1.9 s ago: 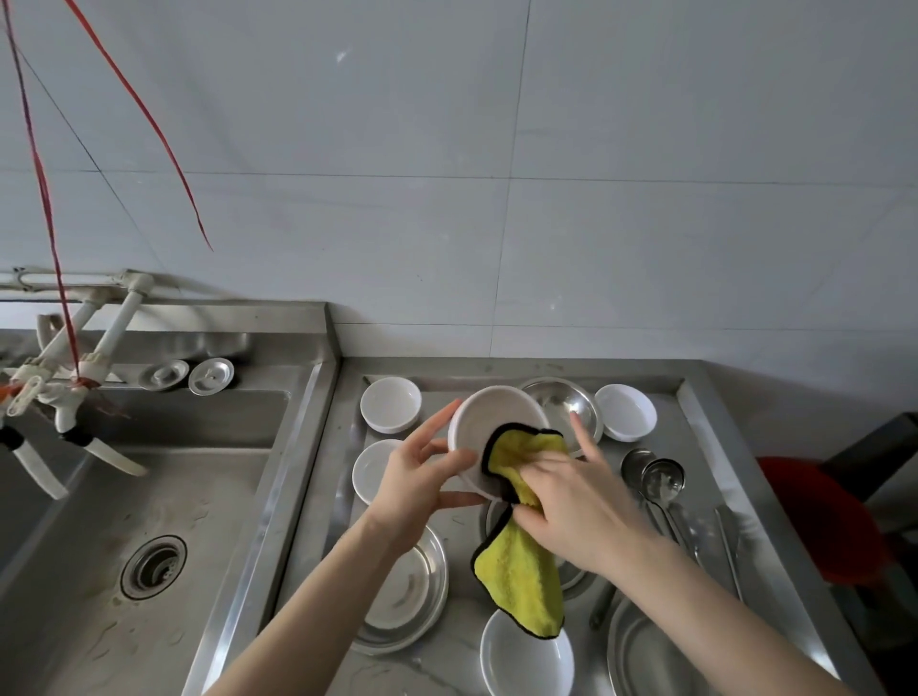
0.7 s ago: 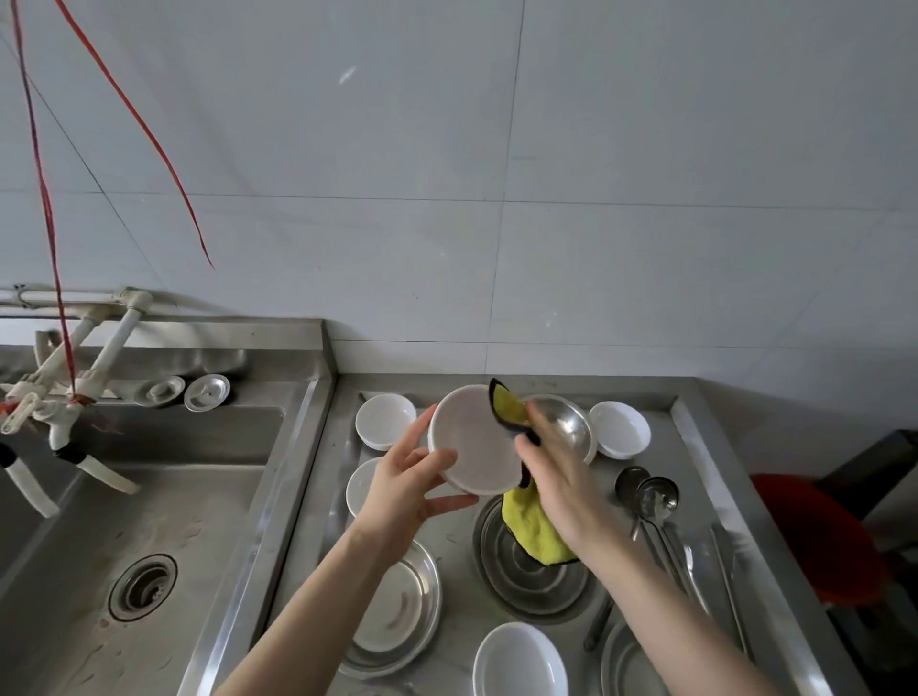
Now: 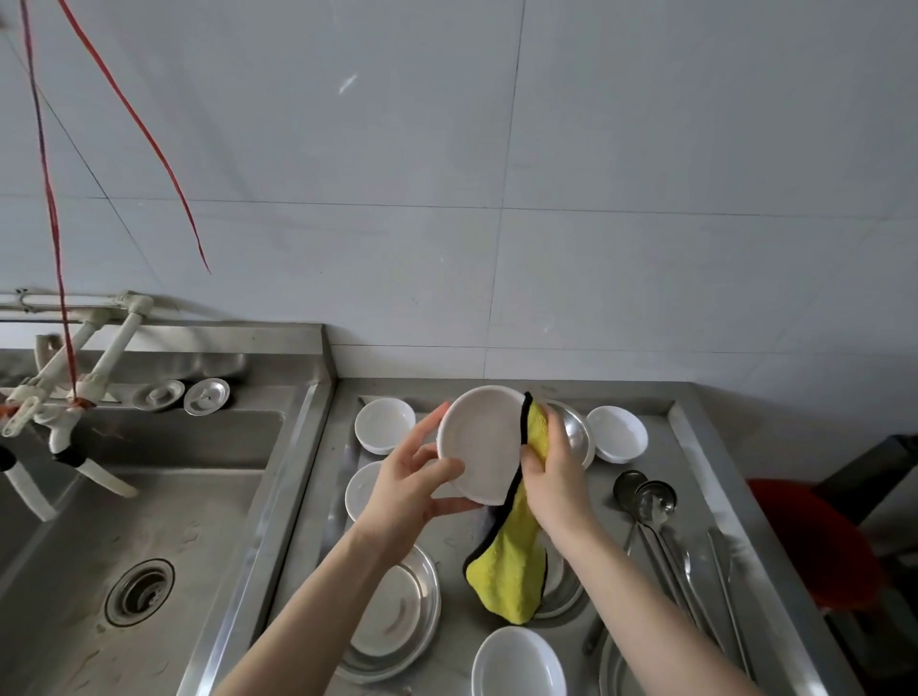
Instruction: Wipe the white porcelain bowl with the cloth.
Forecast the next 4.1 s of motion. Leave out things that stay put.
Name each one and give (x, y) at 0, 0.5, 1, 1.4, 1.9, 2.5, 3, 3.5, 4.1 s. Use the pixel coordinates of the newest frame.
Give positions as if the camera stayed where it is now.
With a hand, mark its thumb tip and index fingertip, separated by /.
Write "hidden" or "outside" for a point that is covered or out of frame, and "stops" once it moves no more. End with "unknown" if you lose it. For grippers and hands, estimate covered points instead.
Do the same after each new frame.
white porcelain bowl: (486, 443) (491, 433) (497, 461) (504, 488) (504, 493) (496, 486) (491, 487) (488, 487) (490, 473)
yellow cloth with black trim: (514, 531) (544, 507) (546, 541) (550, 548) (546, 557) (540, 551) (535, 547) (529, 548) (529, 540)
left hand: (463, 468)/(461, 406) (477, 447)/(450, 389) (470, 457)/(469, 398) (477, 455)/(509, 427) (476, 464)/(514, 431) (469, 464)/(491, 421) (467, 457)/(482, 415) stops
right hand: (520, 439)/(529, 401) (540, 417)/(540, 387) (546, 445)/(531, 421) (547, 452)/(525, 417) (548, 456)/(518, 426) (542, 454)/(520, 420) (536, 453)/(515, 422) (527, 454)/(508, 423) (536, 448)/(520, 419)

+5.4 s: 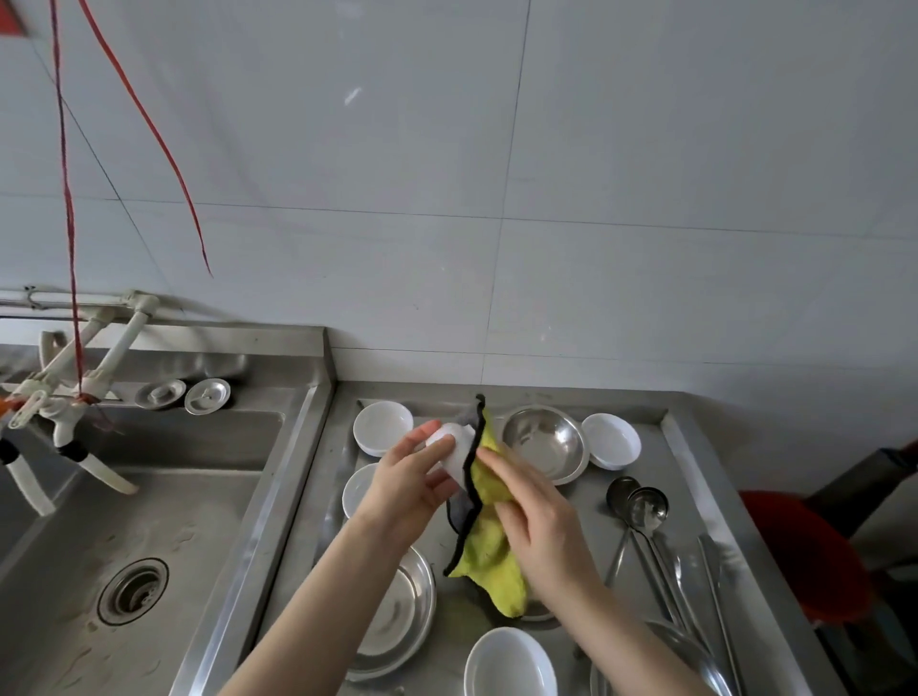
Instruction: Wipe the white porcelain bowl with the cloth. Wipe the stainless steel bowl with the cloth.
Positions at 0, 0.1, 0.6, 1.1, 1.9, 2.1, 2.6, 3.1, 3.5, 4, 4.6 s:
white porcelain bowl: (455, 449) (458, 453) (443, 439) (449, 445) (423, 433) (444, 453) (426, 461) (431, 460) (442, 429) (459, 422) (451, 425)
yellow cloth with black trim: (485, 524) (488, 531) (478, 528) (495, 536) (460, 475) (477, 539) (468, 483) (523, 543) (560, 508) (541, 476) (544, 481)
left hand: (452, 438)/(450, 427) (450, 440)/(448, 420) (433, 429)/(424, 401) (438, 438)/(435, 402) (406, 423)/(412, 394) (419, 430)/(422, 406) (411, 429)/(416, 412) (437, 461)/(425, 412) (455, 452)/(468, 429) (461, 461)/(484, 430) (459, 459)/(473, 440)
right hand: (504, 493)/(483, 446) (505, 485)/(488, 442) (488, 460)/(473, 424) (492, 414)/(476, 409) (469, 491)/(442, 446) (485, 469)/(478, 418) (471, 504)/(447, 453) (537, 446)/(524, 425) (542, 434)/(547, 427) (534, 420)/(540, 416) (542, 431)/(545, 431)

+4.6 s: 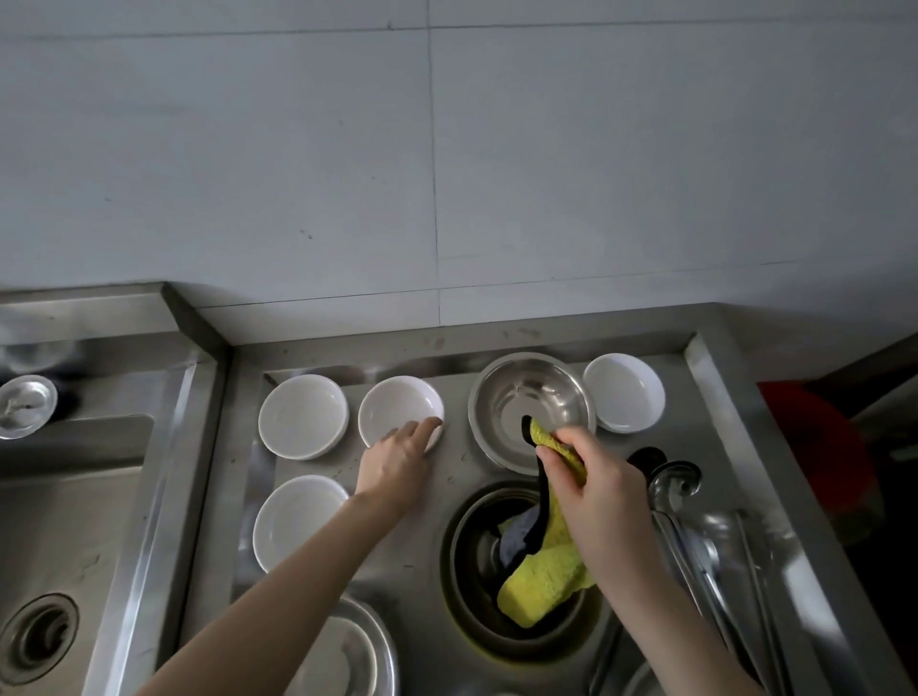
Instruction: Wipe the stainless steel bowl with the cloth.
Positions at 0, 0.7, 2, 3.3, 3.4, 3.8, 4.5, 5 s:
yellow cloth with black trim: (548, 542) (589, 550) outside outside outside outside outside outside
stainless steel bowl: (528, 410) (539, 422) (461, 596) (407, 626) (373, 660) (303, 625) (365, 677) outside
left hand: (419, 451)/(435, 418) (498, 446)/(481, 395) (378, 691)/(326, 534) outside/(216, 553) outside/(153, 560) (179, 660)/(107, 531) outside/(195, 571) outside/(198, 607)
right hand: (539, 451)/(543, 444) (603, 461)/(601, 460) (424, 660)/(341, 593) outside outside outside outside/(229, 653) outside/(385, 603)

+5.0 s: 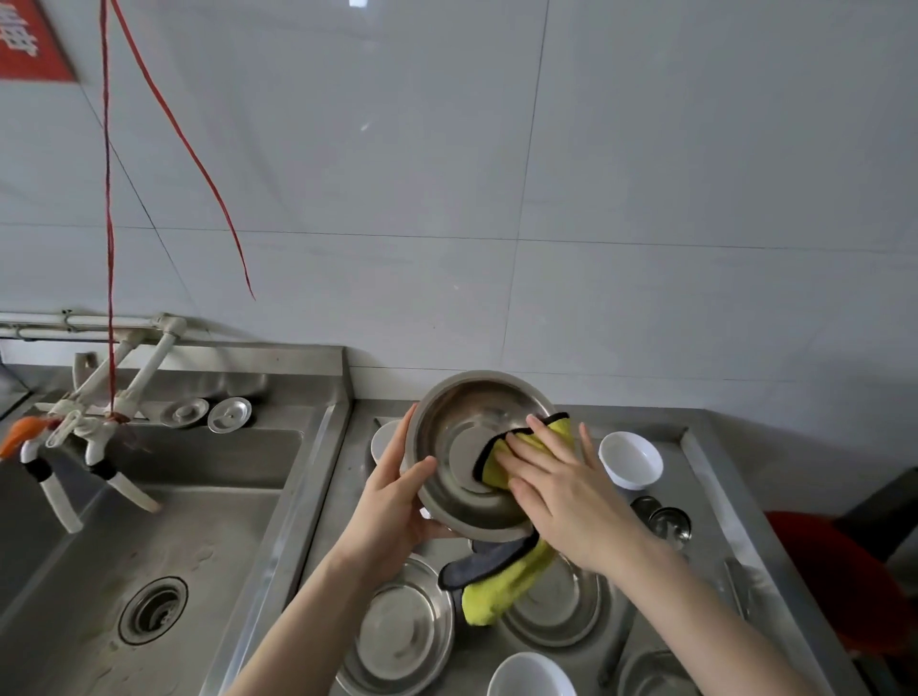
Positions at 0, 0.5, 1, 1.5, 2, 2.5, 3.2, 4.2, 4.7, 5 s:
yellow cloth with black trim: (516, 531) (558, 524) (534, 456) (546, 469) (540, 509) (544, 491) (537, 508) (537, 516) (525, 536) (533, 515)
stainless steel bowl: (482, 453) (487, 451) (496, 454) (498, 450) (515, 414) (500, 479) (491, 489) (496, 503) (492, 487) (490, 480)
left hand: (442, 462)/(438, 405) (447, 466)/(443, 409) (448, 462)/(444, 393) (449, 439)/(435, 368) (448, 454)/(438, 370) (473, 431)/(478, 357) (454, 445)/(473, 386) (463, 474)/(498, 427) (446, 467)/(470, 420) (450, 453)/(447, 394)
right hand: (511, 475)/(489, 447) (549, 450)/(568, 384) (548, 417)/(565, 397) (558, 414)/(567, 392) (563, 418)/(593, 403) (554, 432)/(542, 402) (541, 440)/(531, 409) (550, 444)/(526, 424) (550, 444)/(539, 418) (548, 444)/(544, 420)

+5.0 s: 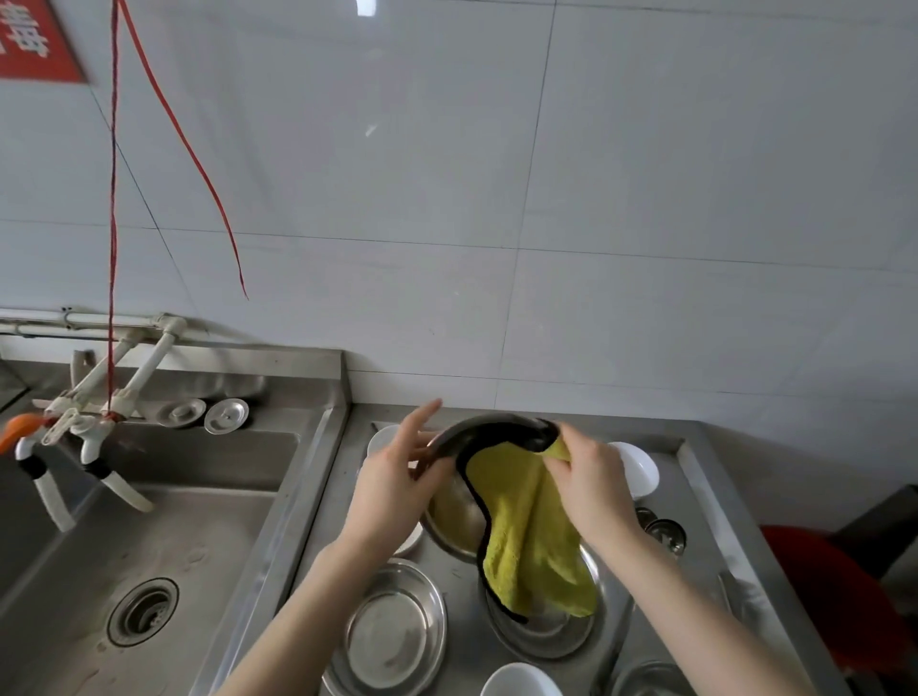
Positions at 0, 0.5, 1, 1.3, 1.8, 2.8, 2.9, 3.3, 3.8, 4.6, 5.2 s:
yellow cloth with black trim: (528, 524) (529, 529) (530, 527) (515, 539) (524, 534) (487, 535) (489, 539) (501, 536) (475, 524) (476, 554) (467, 473)
stainless steel bowl: (485, 488) (481, 499) (479, 499) (481, 496) (484, 494) (454, 470) (455, 467) (454, 473) (450, 477) (445, 483) (431, 480)
left hand: (446, 460)/(444, 401) (452, 459)/(456, 403) (454, 457)/(471, 406) (436, 471)/(468, 421) (434, 481)/(459, 436) (452, 457)/(451, 423) (447, 458)/(446, 417) (444, 452)/(450, 408) (455, 437)/(444, 393) (418, 441)/(423, 403) (395, 438)/(408, 413)
right hand: (544, 454)/(541, 429) (535, 460)/(528, 420) (534, 464)/(517, 426) (541, 460)/(533, 428) (552, 464)/(547, 426) (521, 540)/(487, 479) (517, 522)/(493, 476) (496, 508)/(481, 462) (460, 483)/(443, 438) (472, 517)/(476, 451) (468, 566)/(431, 503)

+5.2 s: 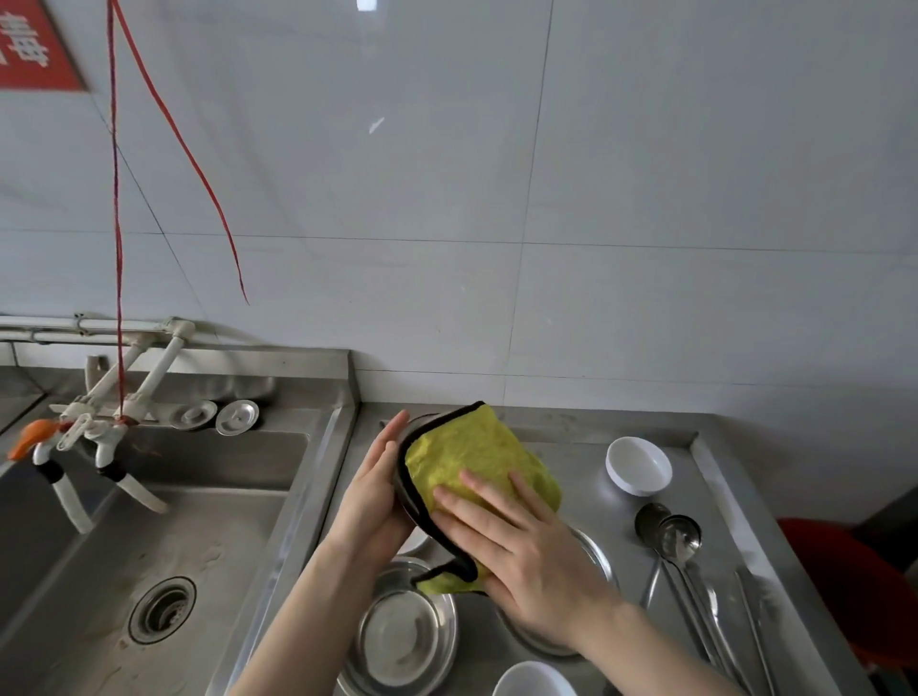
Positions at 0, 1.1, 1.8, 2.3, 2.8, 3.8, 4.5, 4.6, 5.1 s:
yellow cloth with black trim: (473, 474) (476, 556) (494, 503) (506, 549) (528, 587) (590, 585) (635, 556) (636, 551) (625, 534)
stainless steel bowl: (438, 481) (437, 489) (441, 486) (453, 512) (469, 486) (529, 472) (559, 476) (557, 469) (557, 466)
left hand: (400, 439)/(412, 414) (410, 451)/(445, 453) (387, 436)/(403, 434) (419, 443)/(430, 433) (436, 470)/(426, 460) (481, 500)/(469, 443) (524, 489)/(508, 447) (527, 483)/(515, 444) (537, 477)/(519, 448)
right hand: (476, 568)/(437, 504) (459, 483)/(464, 428) (493, 570)/(467, 514) (487, 505)/(478, 449) (536, 505)/(509, 478) (592, 450)/(598, 449) (644, 469)/(640, 456) (650, 471)/(642, 455) (646, 464)/(635, 456)

